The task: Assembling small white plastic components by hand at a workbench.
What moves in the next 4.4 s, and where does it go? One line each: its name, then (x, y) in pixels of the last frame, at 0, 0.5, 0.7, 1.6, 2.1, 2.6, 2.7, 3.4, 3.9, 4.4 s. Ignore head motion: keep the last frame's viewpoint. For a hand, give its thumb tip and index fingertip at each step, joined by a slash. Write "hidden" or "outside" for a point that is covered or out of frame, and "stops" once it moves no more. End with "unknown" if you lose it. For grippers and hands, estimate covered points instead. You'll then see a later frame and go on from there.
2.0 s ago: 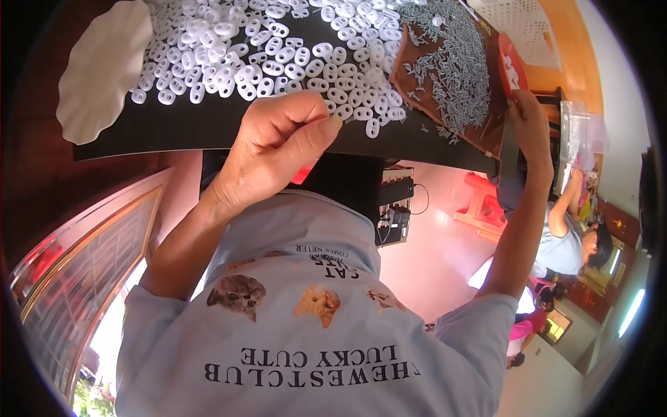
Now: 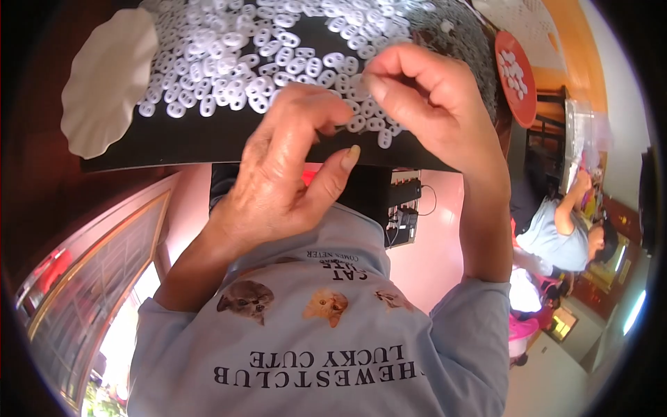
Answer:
white plastic cord-lock insert: hidden (356, 131) (353, 136) hidden hidden (359, 120) (358, 118) (359, 110) stops
small metal spring: hidden hidden hidden hidden hidden (382, 111) (381, 110) (373, 103) (367, 101) hidden
left hand: (349, 153)/(346, 120) (351, 133)/(351, 123) (348, 135)/(349, 144) (364, 137)/(360, 146) (362, 140)/(361, 146) (349, 109)/(366, 118) (346, 108)/(363, 115) (347, 104)/(363, 112) (355, 109)/(361, 123) (349, 106)/(353, 123)
right hand: (370, 80)/(371, 81) (365, 134)/(371, 147) (358, 150)/(376, 155) (459, 85)/(459, 79) (455, 83)/(455, 80) (399, 110)/(403, 103) (383, 110)/(387, 104) (381, 101)/(390, 97) (371, 105)/(383, 100) (362, 103)/(371, 105)

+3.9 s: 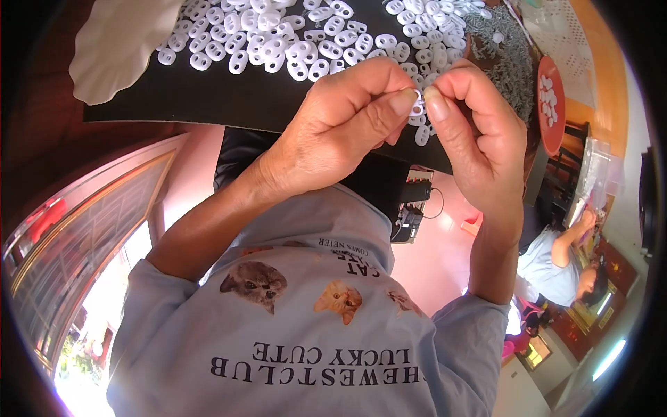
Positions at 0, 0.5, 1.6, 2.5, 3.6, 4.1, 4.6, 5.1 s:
white plastic cord-lock insert: (416, 102) (409, 102) (411, 108) (413, 115) (413, 113) (403, 97) (407, 100) (408, 99)
white oval cord-lock shell: hidden hidden hidden hidden (401, 33) (422, 19) (431, 94) (429, 98)
left hand: (410, 99)/(411, 115) (403, 94)/(401, 113) (405, 102)/(405, 115) (404, 115)/(401, 121) (403, 109)/(403, 118) (392, 95)/(397, 106) (397, 94)/(401, 110) (400, 98)/(403, 110)
right hand: (426, 98)/(440, 97) (416, 94)/(426, 98) (422, 100)/(428, 112) (412, 31)/(415, 21) (408, 34)/(412, 20) (424, 33)/(426, 23) (438, 89)/(432, 84) (433, 92)/(431, 82)

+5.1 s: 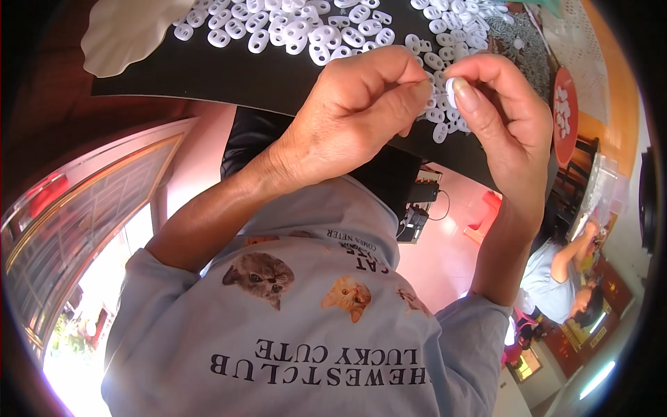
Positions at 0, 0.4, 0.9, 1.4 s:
white oval cord-lock shell: (452, 93) (439, 92) (441, 90) (435, 84)
right hand: (458, 87)/(456, 78) (444, 86)/(440, 80) (449, 77)/(447, 92) (437, 78)/(445, 89)

